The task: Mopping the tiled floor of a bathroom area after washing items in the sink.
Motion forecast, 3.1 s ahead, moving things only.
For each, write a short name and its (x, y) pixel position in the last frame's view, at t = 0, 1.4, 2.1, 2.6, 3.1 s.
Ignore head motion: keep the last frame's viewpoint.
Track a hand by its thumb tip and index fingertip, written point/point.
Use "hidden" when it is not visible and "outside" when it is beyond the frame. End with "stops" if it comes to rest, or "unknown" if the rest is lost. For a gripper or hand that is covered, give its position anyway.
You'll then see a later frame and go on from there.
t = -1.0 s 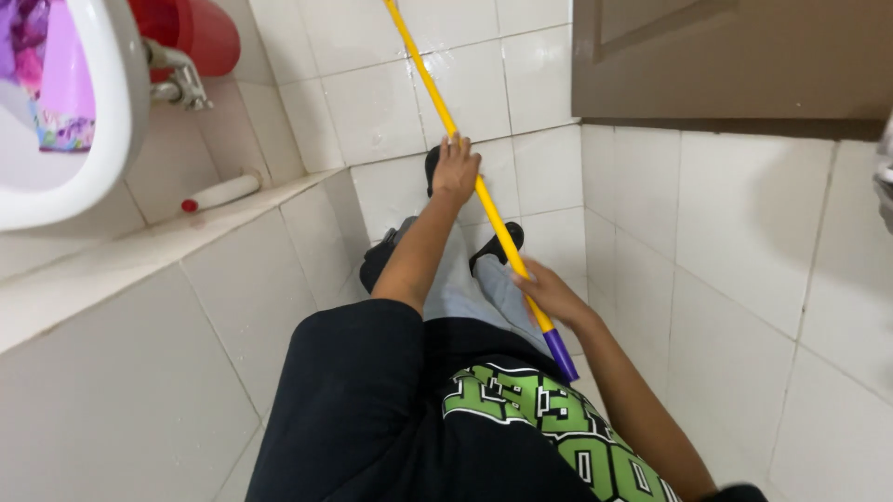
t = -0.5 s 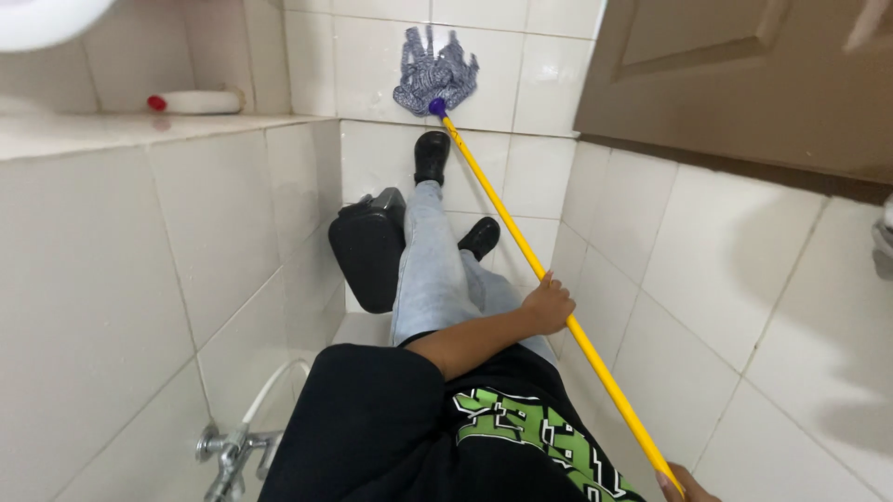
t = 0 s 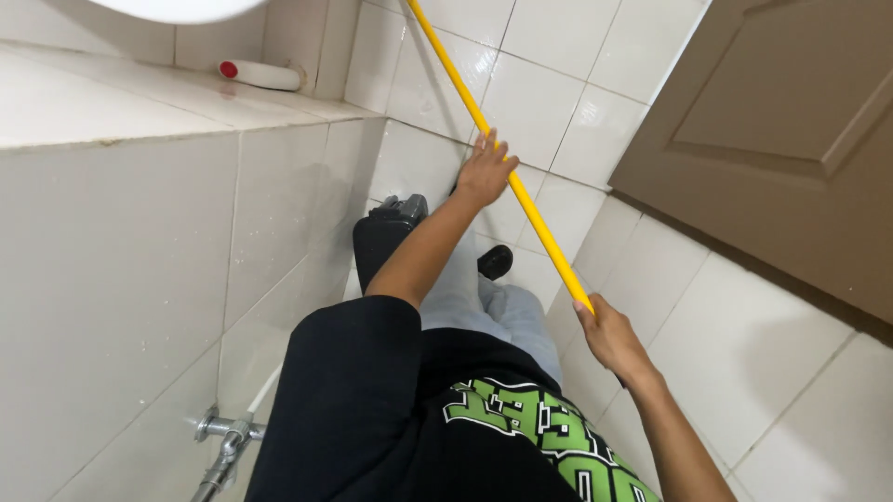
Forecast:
string mop with yellow handle: (481, 124) outside outside outside outside
left hand: (505, 172)/(510, 163) (475, 53)/(502, 75) outside outside outside
right hand: (572, 300)/(577, 313) (493, 68)/(477, 88) outside outside outside

